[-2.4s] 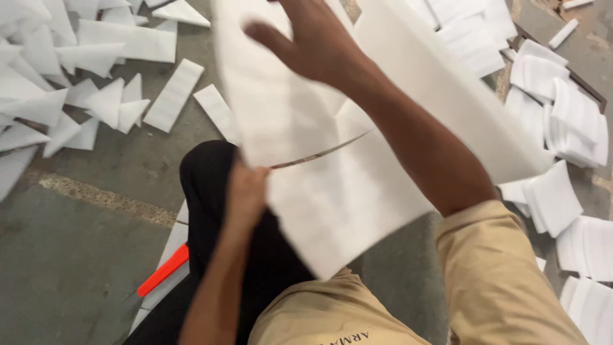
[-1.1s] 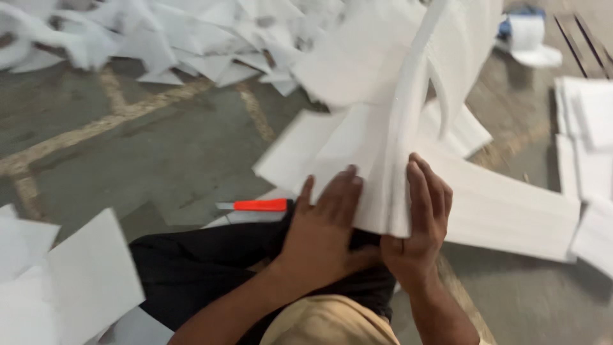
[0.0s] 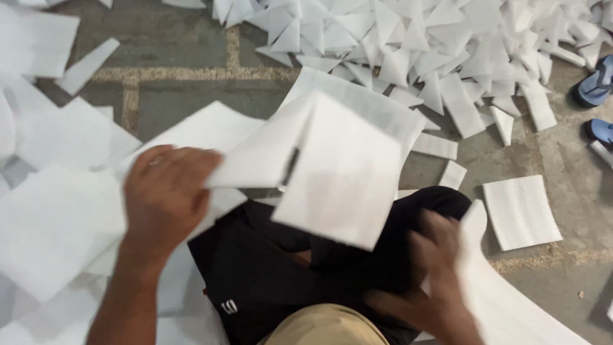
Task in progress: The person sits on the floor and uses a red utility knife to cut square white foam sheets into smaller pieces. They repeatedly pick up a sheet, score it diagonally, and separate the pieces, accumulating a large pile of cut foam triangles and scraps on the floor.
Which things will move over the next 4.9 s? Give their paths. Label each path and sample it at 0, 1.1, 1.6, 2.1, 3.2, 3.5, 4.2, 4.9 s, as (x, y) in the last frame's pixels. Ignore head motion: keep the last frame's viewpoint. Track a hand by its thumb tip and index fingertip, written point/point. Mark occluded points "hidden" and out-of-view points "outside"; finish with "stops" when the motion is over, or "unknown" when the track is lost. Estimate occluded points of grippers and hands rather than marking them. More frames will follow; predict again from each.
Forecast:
large scored white foam sheet: (321, 172) (285, 87) (258, 131) (276, 145) (227, 90) (142, 155) hidden hidden
scored white foam strip: (374, 105) (374, 105) (374, 105) (374, 105) (374, 105) (374, 105) (266, 145) (218, 197)
left hand: (207, 176)/(219, 156) (227, 137)/(213, 113) (199, 162)/(206, 136) (246, 173)/(237, 145) unknown
right hand: (378, 303)/(419, 238) (334, 103)/(352, 81) (326, 129)/(308, 111) (298, 170)/(281, 156) (262, 123)/(262, 99) (301, 189)/(318, 150) (320, 197)/(316, 201) (319, 175)/(305, 142)

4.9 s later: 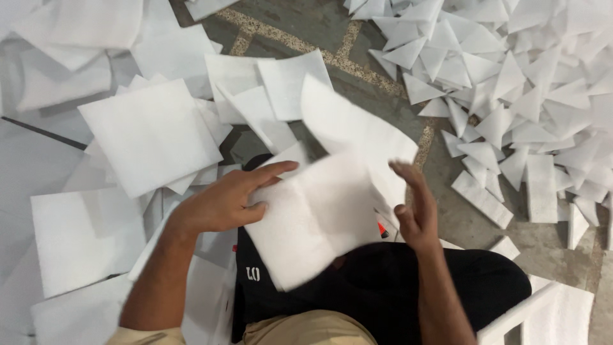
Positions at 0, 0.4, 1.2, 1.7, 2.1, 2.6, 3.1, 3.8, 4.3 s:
scored white foam strip: (330, 192) (295, 224) (339, 153) (246, 140) (338, 175) (182, 109) (233, 112) stops
scored white foam rectangle: hidden hidden (482, 201) (482, 201) (482, 201) (465, 195) (391, 150) (237, 69) (365, 200)
left hand: (259, 210)/(289, 165) (256, 207)/(268, 187) (308, 139)/(289, 111) (231, 72)/(216, 67) (318, 164)/(331, 110) (193, 161)/(187, 117) (356, 167)/(366, 164) (199, 84)/(199, 80) (277, 134)/(283, 119)
right hand: (396, 206)/(391, 169) (355, 208)/(338, 189) (423, 109)/(421, 111) (456, 191)/(470, 183) (344, 164)/(353, 146) (390, 193)/(406, 181) (388, 228)/(388, 195) (562, 258)/(573, 250) (460, 199)/(457, 177)

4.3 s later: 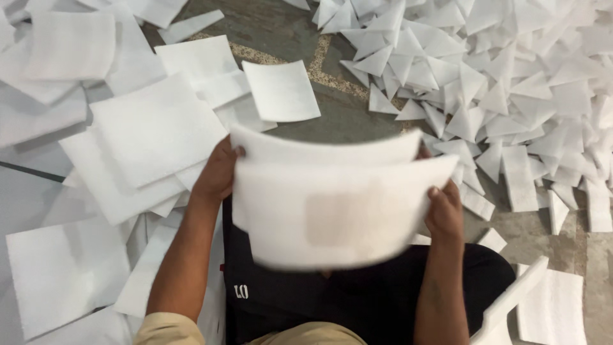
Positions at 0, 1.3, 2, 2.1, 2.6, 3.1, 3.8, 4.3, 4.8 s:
long white foam strip: (503, 307) (503, 307) (503, 307) (503, 307) (503, 307) (503, 307) outside (448, 224) (530, 290)
scored white foam rectangle: (335, 201) (322, 188) (289, 156) (278, 141) (61, 104) (109, 134) hidden hidden hidden
white foam squares: hidden (479, 193) (500, 178) (483, 170) (197, 189) (179, 205) hidden hidden hidden
left hand: (245, 146)/(251, 131) (309, 135)/(302, 127) (265, 148)/(251, 110) (241, 134)/(227, 102) (75, 135)/(22, 119) (189, 178)/(169, 137) (455, 321)/(478, 318) unknown
right hand: (429, 191)/(424, 169) (524, 219)/(525, 198) (542, 207)/(528, 191) (523, 203)/(516, 187) (232, 226)/(230, 218) (287, 270)/(291, 244) (417, 344)/(455, 340) (485, 342)/(507, 339) (408, 264)/(415, 260)

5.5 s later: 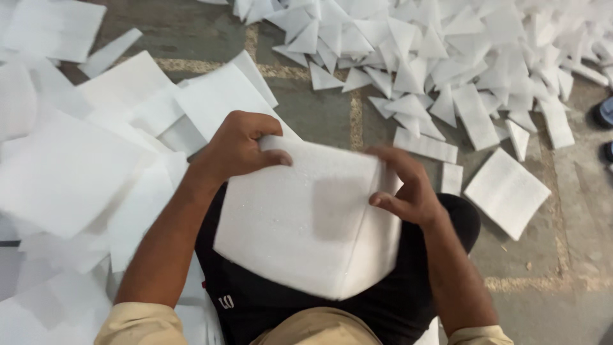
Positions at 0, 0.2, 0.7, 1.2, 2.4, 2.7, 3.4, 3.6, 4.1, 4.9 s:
long white foam strip: (297, 216) (291, 189) (326, 142) (332, 194) (374, 163) (359, 188) (266, 107) (314, 143) (364, 185) (67, 131)
small stack of white foam squares: hidden (398, 225) (455, 247) (420, 250) (464, 248) (437, 253) (583, 237) (477, 252) (477, 235) (442, 143)
left hand: (291, 164)/(276, 138) (282, 139)/(255, 124) (310, 115)/(298, 112) (365, 178)/(362, 158) (375, 142)/(370, 114) (371, 169)/(386, 147) (268, 63)/(257, 39) (361, 105)/(361, 79) (369, 170)/(387, 138) outside
right hand: (373, 193)/(373, 153) (402, 159)/(403, 152) (523, 182)/(521, 172) (416, 189)/(424, 165) (507, 177)/(517, 158) (459, 212)/(482, 170) (565, 198)/outside (502, 201)/(536, 150) (516, 198)/(552, 176) (457, 101)/(484, 63)

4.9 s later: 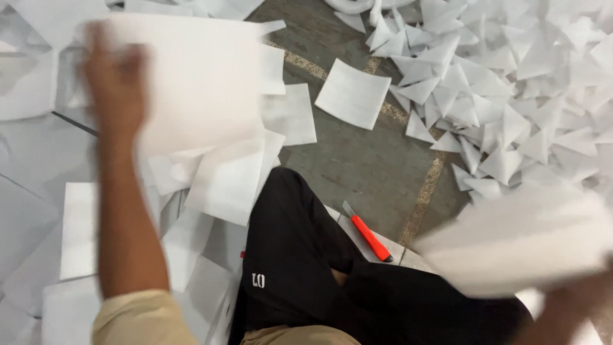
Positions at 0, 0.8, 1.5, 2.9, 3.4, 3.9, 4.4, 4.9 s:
white foam square: (560, 296) (560, 296) (513, 249) outside outside hidden hidden hidden
left hand: (129, 59)/(100, 33) (390, 191)/(401, 153) (480, 238)/(476, 209) outside outside unknown
right hand: (553, 208)/(593, 186) (489, 299)/(519, 299) outside outside outside outside outside outside

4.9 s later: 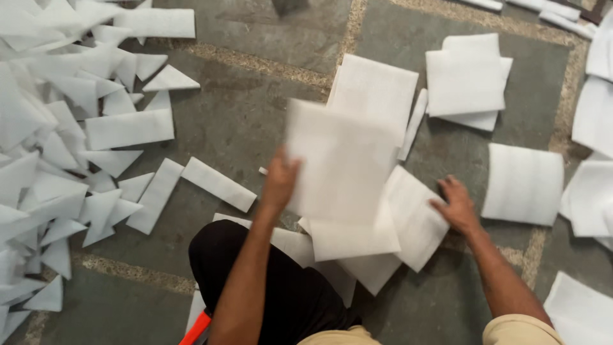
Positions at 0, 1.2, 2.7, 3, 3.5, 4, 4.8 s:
bunch of white foam squares: (340, 172) (314, 181) (383, 225) (382, 228) (203, 245) outside outside
pair of white foam squares: (375, 91) (375, 91) (367, 84) (358, 66) hidden hidden hidden
small white foam square: (523, 184) (444, 172) hidden hidden hidden hidden hidden
left hand: (303, 169)/(298, 155) (276, 188)/(219, 163) (376, 203)/(343, 171) (387, 207)/(355, 170) (190, 251)/(141, 256) outside outside
right hand: (427, 198)/(442, 177) (454, 188)/(458, 190) (373, 107)/(399, 105) (362, 96)/(387, 79) (190, 107)/(180, 82) outside (215, 284)/(204, 277)

